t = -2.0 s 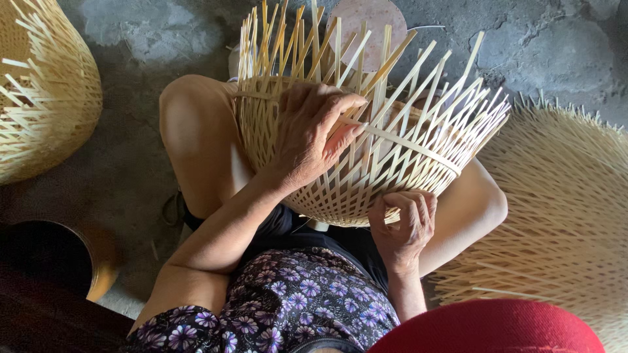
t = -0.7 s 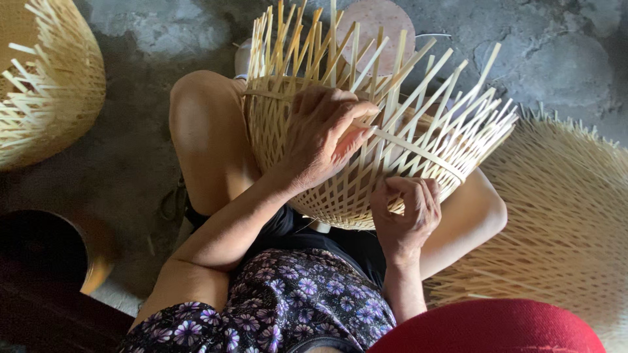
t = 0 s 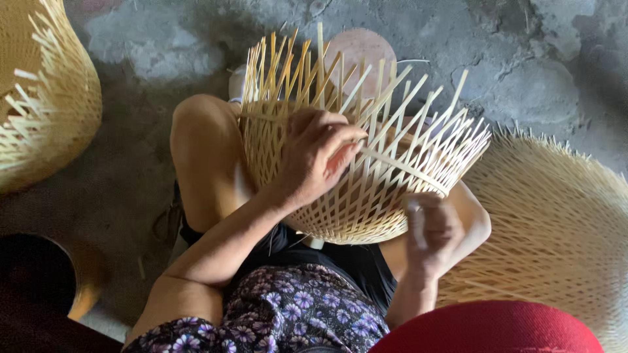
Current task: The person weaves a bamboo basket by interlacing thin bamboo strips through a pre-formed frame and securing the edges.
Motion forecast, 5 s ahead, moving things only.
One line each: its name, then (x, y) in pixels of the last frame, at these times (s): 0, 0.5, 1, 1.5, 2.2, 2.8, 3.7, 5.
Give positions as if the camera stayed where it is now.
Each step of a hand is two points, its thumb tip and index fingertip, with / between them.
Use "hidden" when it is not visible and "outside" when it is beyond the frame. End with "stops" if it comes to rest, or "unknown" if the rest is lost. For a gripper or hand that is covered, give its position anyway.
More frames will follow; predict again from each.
left hand: (368, 141)/(366, 128) (399, 148)/(396, 133) (395, 149)/(395, 135) (404, 143)/(401, 134) (392, 130)/(396, 112) (379, 144)/(391, 76) (371, 138)/(373, 122) (338, 184)/(334, 143)
right hand: (412, 204)/(416, 201) (411, 161)/(420, 152) (395, 142)/(401, 123) (408, 138)/(423, 124) (411, 146)/(418, 136) (405, 138)/(417, 140) (389, 149)/(392, 140) (403, 128)/(407, 116)

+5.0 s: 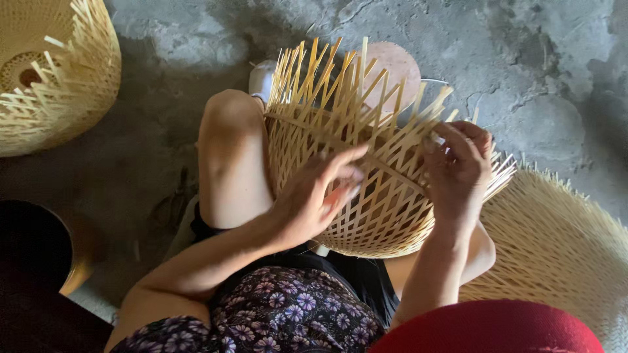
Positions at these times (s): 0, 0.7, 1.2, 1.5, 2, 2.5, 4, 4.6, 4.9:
left hand: (356, 190)/(361, 149) (336, 205)/(338, 165) (352, 225)/(351, 169) (355, 227)/(357, 169) (338, 231)/(339, 172) (336, 173)/(337, 149) (384, 179)/(381, 163) (389, 170)/(378, 173) (391, 179)/(380, 169)
right hand: (426, 144)/(432, 132) (454, 178)/(474, 178) (364, 217)/(371, 216) (363, 219)/(373, 216) (355, 220)/(360, 219) (384, 226)/(400, 224) (396, 171)/(409, 156) (409, 191)/(414, 188) (402, 178)/(407, 169)

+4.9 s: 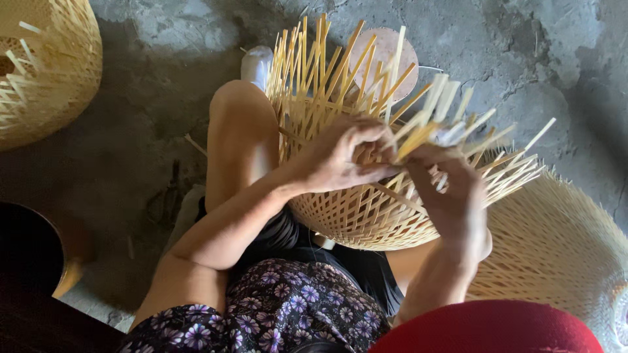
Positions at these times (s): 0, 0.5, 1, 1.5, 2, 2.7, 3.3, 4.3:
left hand: (398, 171)/(387, 161) (392, 181)/(390, 173) (396, 170)/(392, 151) (398, 182)/(392, 169) (396, 183)/(396, 172) (386, 164)/(385, 155) (372, 164)/(367, 159) (366, 162)/(364, 150)
right hand: (406, 170)/(412, 161) (394, 169)/(402, 153) (400, 168)/(405, 165) (406, 172)/(412, 158) (399, 150)/(417, 138) (396, 138)/(413, 132) (380, 151)/(398, 129) (368, 140)/(385, 128)

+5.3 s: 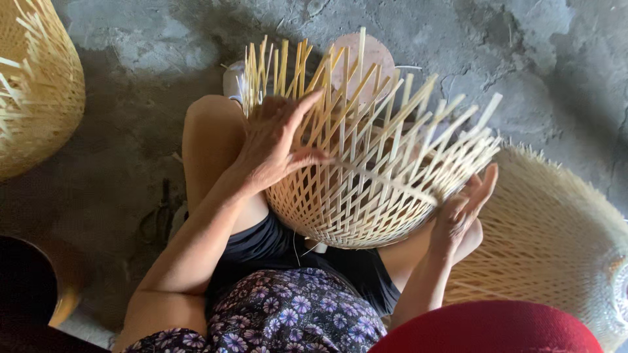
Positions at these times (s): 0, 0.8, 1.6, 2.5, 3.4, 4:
left hand: (332, 163)/(318, 92) (357, 189)/(349, 133) (375, 198)/(383, 140) (387, 201)/(406, 154) (374, 190)/(402, 153) (375, 192)/(375, 195)
right hand: (467, 196)/(494, 172) (482, 172)/(480, 157) (477, 167)/(476, 156) (476, 164)/(476, 154) (468, 162)/(472, 152) (472, 161)/(476, 151)

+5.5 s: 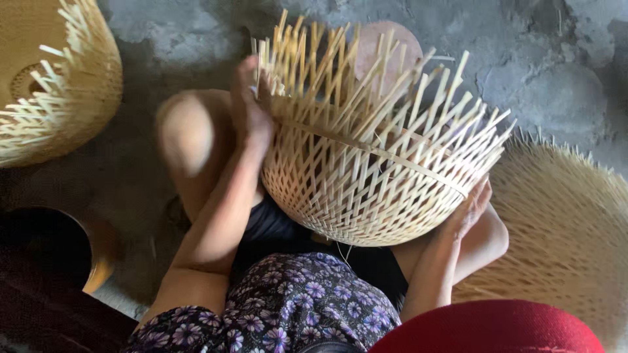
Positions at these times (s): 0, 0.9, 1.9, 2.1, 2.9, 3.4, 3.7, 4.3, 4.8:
open-weave bamboo basket with a band around it: (373, 152) (414, 238) (382, 148) (382, 148) (388, 147) (385, 150) (388, 150) (388, 152) (392, 152)
left hand: (262, 72)/(255, 54) (440, 236)/(448, 208) (396, 126)/(384, 104) (408, 136)/(401, 114) (420, 157)/(424, 141) (415, 150)/(426, 146) (417, 154)/(420, 143) (404, 151)/(410, 145) (391, 158)/(401, 145)
right hand: (488, 176)/(484, 166) (477, 202)/(494, 199) (441, 163)/(454, 158) (439, 164)/(455, 158) (423, 147)/(426, 124) (415, 131)/(443, 111) (418, 149)/(420, 126) (405, 132)/(419, 109) (402, 126)/(416, 109)

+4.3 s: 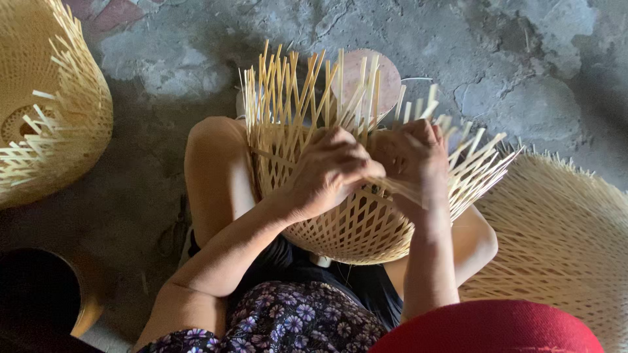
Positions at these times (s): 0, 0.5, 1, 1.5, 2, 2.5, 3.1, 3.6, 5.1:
left hand: (376, 178)/(380, 172) (364, 185)/(371, 173) (363, 180)/(352, 163) (360, 177)/(349, 131) (351, 175)/(344, 168) (347, 185)/(337, 151) (337, 176)/(321, 110) (357, 166)/(341, 116) (365, 155)/(356, 126)
right hand: (376, 158)/(387, 137) (373, 153)/(384, 138) (374, 155)/(387, 133) (376, 160)/(378, 155) (342, 171)/(365, 139) (376, 166)/(403, 144) (470, 198)/(510, 171) (493, 192)/(502, 173) (421, 170)/(428, 164)

